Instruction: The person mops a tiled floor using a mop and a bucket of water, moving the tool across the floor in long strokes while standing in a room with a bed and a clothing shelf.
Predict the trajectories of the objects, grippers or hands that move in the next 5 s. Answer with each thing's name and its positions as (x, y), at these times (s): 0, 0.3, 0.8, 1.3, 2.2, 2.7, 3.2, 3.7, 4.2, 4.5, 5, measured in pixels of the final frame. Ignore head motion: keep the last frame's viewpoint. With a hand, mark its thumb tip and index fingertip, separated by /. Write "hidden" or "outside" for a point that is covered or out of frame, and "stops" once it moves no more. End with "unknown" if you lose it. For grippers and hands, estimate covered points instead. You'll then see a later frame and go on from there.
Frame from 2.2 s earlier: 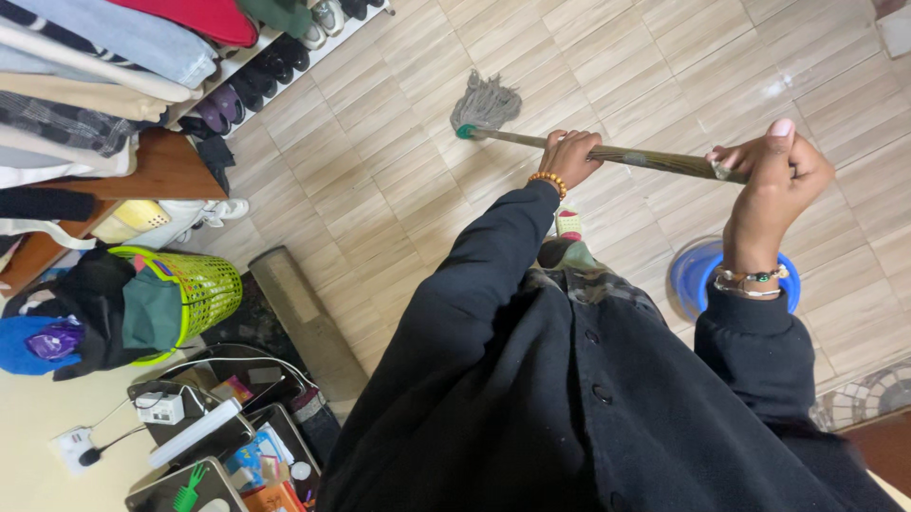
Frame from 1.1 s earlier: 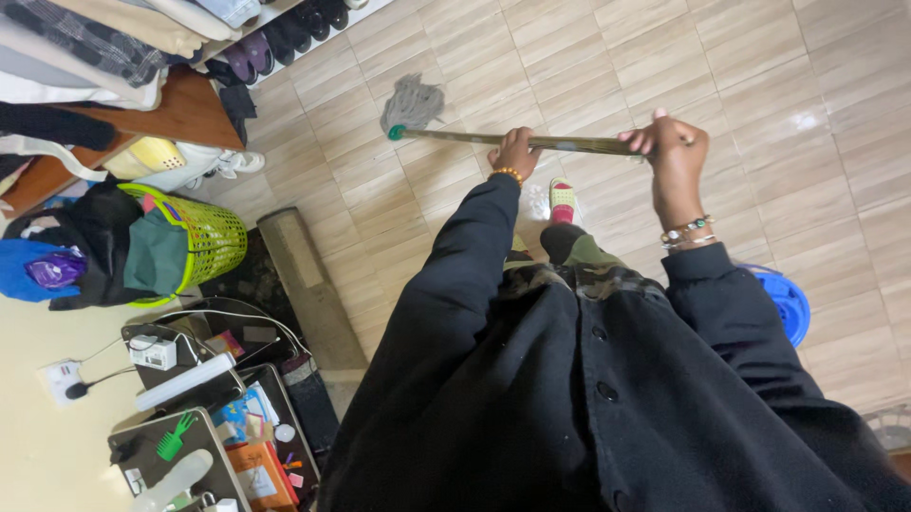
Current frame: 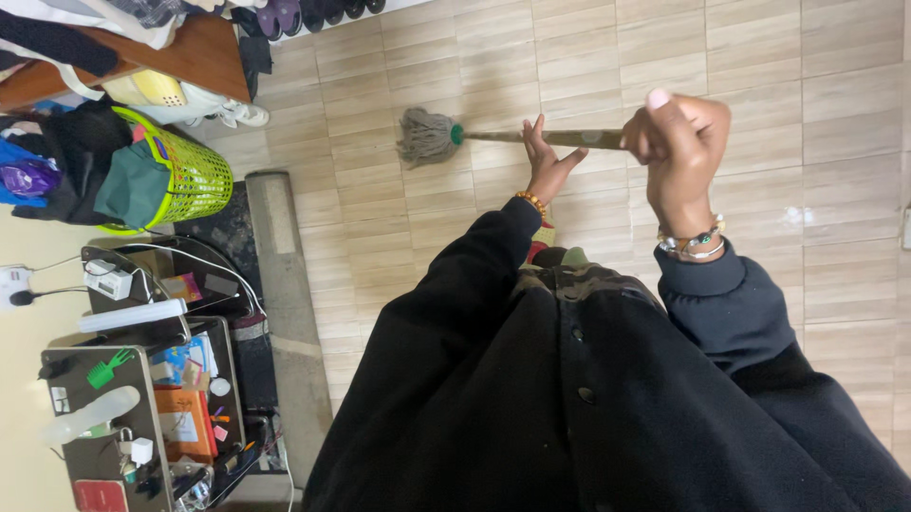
string mop with wooden handle: (538, 138) (558, 114) (606, 86) (615, 115) (552, 176) (505, 165) (469, 156) (473, 137) (475, 126) (487, 114) (535, 74)
left hand: (587, 149)/(538, 115) (604, 135)/(555, 93) (642, 129)/(611, 75) (636, 150)/(634, 133) (561, 186)/(557, 175) (520, 175)/(517, 165) (491, 166)/(486, 152) (499, 150)/(489, 136) (503, 118)/(483, 128) (513, 103)/(496, 119) (553, 68)/(543, 63)
right hand: (660, 95)/(661, 156) (654, 96)/(654, 148) (673, 97)/(690, 139) (742, 108)/(697, 160) (683, 221)/(631, 242) (608, 203)/(574, 231) (549, 179)/(530, 207) (558, 133)/(542, 171) (516, 109)/(518, 128) (523, 92)/(530, 126) (563, 68)/(584, 94)

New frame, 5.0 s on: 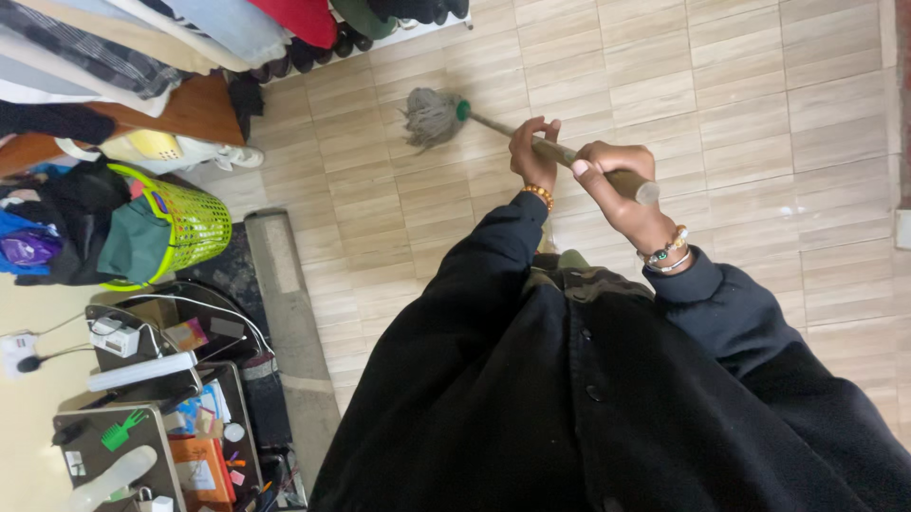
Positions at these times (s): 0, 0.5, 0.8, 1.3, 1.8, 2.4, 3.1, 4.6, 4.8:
string mop with wooden handle: (541, 146) (566, 126) (567, 131) (563, 162) (522, 173) (458, 167) (419, 171) (531, 200) (554, 207)
left hand: (554, 125)/(544, 122) (590, 114)/(580, 114) (596, 127)/(582, 127) (592, 166)/(581, 166) (546, 179)/(538, 177) (479, 174)/(472, 168) (443, 171)/(435, 166) (573, 202)/(542, 155) (586, 206)/(579, 185)
right hand: (577, 166)/(597, 187) (598, 163)/(609, 179) (577, 167)/(594, 189) (632, 150)/(612, 192) (597, 185)/(572, 193) (512, 178)/(491, 182) (461, 166)/(446, 171) (551, 237)/(559, 265) (574, 240)/(578, 273)

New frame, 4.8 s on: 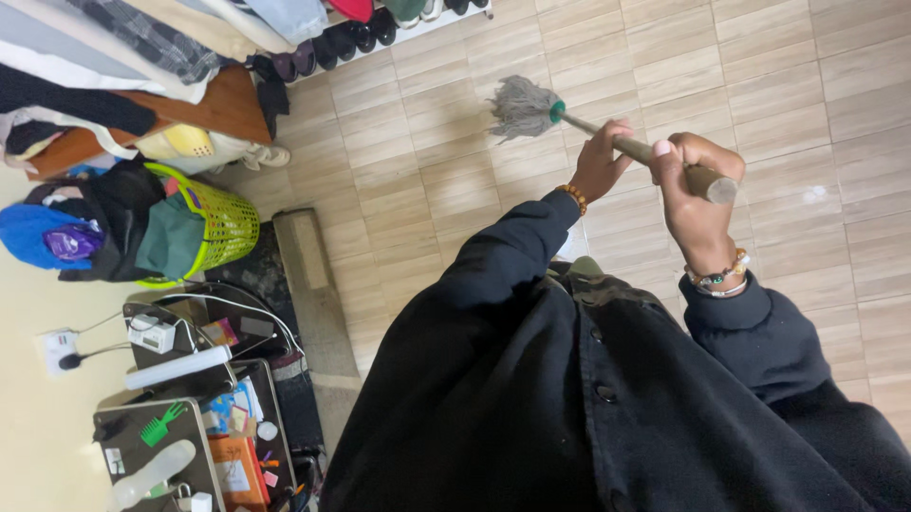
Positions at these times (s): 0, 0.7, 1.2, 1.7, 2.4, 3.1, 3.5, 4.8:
string mop with wooden handle: (615, 141) (600, 189) (565, 209) (521, 225) (458, 226) (494, 224) (542, 227) (624, 273)
left hand: (639, 153)/(630, 132) (609, 193)/(599, 190) (577, 205)/(564, 209) (534, 217)/(526, 222) (470, 224)/(464, 220) (519, 213)/(498, 185) (567, 207)/(541, 177) (628, 263)/(621, 254)
right hand: (660, 142)/(663, 180) (687, 178)/(658, 208) (634, 217)/(611, 236) (582, 248)/(562, 262) (513, 229)/(502, 248) (543, 224)/(552, 256) (582, 253)/(590, 283) (735, 308)/(725, 338)

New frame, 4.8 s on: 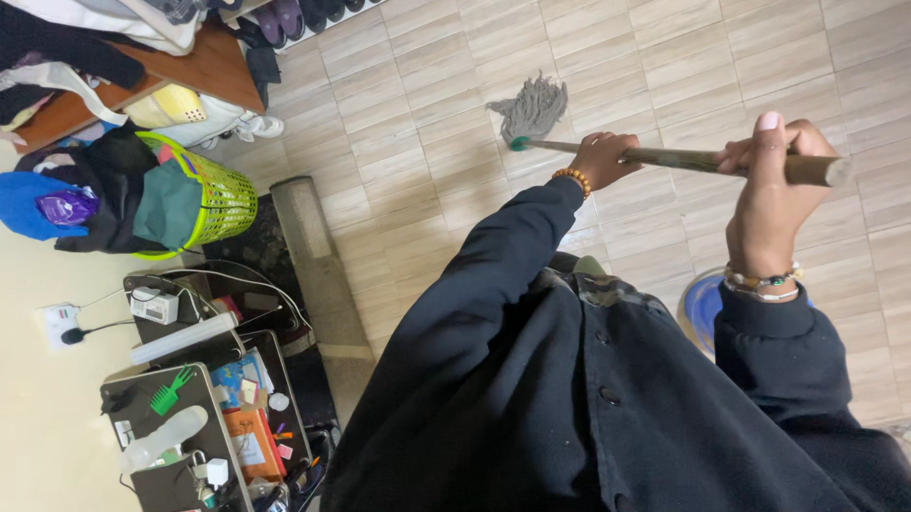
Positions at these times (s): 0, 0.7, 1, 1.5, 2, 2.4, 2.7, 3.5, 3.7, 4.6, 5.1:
string mop with wooden handle: (641, 155) (593, 195) (567, 204) (527, 208) (524, 211) (547, 211) (576, 208) (671, 204) (693, 202) (680, 245) (626, 269)
left hand: (640, 167)/(632, 158) (594, 198)/(588, 188) (568, 204)/(563, 193) (528, 207)/(521, 197) (530, 211)/(516, 201) (568, 219)/(532, 185) (597, 203)/(555, 174) (674, 189)/(646, 160) (695, 193)/(674, 166) (667, 234)/(659, 230) (616, 256)/(611, 252)
right hand: (771, 122)/(759, 162) (699, 195)/(694, 222) (660, 210)/(655, 229) (600, 209)/(598, 232) (605, 196)/(599, 214) (639, 191)/(649, 220) (668, 210)/(684, 241) (739, 254)/(767, 278) (762, 247)/(787, 276) (813, 274)/(799, 303) (743, 304)/(735, 326)

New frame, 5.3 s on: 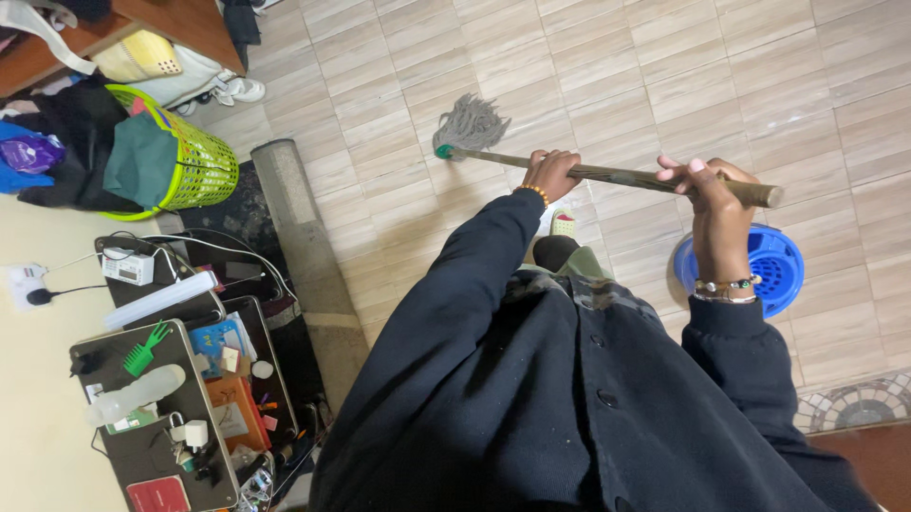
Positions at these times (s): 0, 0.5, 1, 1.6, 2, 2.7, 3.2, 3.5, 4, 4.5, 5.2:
string mop with wooden handle: (587, 172) (546, 180) (546, 182) (603, 188) (641, 192) (710, 199) (758, 217) (754, 236) (701, 250) (649, 263) (602, 261)
left hand: (580, 176)/(575, 174) (537, 186)/(532, 179) (541, 196)/(535, 176) (607, 195)/(582, 161) (646, 196)/(609, 153) (699, 188)/(676, 157) (726, 210)/(717, 200) (718, 230)/(708, 218) (676, 245)/(667, 233) (627, 255)/(620, 245) (589, 251)/(576, 239)
right hand: (697, 162)/(693, 190) (633, 169)/(630, 188) (644, 148)/(645, 173) (716, 173)/(735, 210) (746, 208)/(759, 241) (798, 240)/(819, 264) outside/(903, 268) outside (870, 269)/(835, 278) (787, 284)/(762, 292) (720, 268)/(706, 284)

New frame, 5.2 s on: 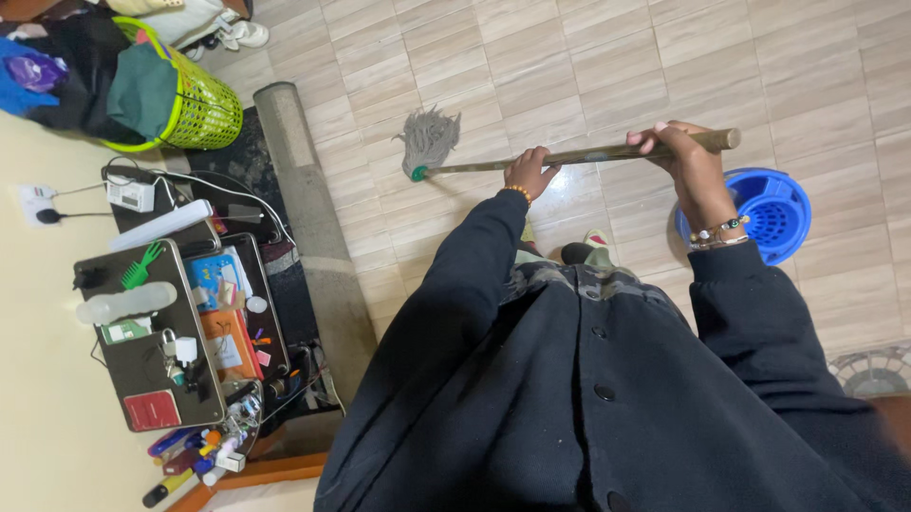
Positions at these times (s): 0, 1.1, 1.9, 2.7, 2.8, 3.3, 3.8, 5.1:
string mop with wooden handle: (562, 158) (675, 161) (772, 169) (771, 201) (759, 202) (700, 212) (633, 220) (629, 219)
left hand: (560, 166)/(548, 155) (691, 191)/(640, 141) (756, 172)/(745, 139) (739, 201)/(726, 195) (732, 204)/(720, 197) (678, 212)/(671, 209) (613, 218)/(612, 209) (621, 220)/(608, 203)
right hand: (661, 127)/(647, 146) (825, 149)/(816, 189) (902, 186)/(877, 212) outside outside/(907, 214) (869, 215)/(826, 230) (756, 220)/(733, 231) (771, 181)/(767, 215)

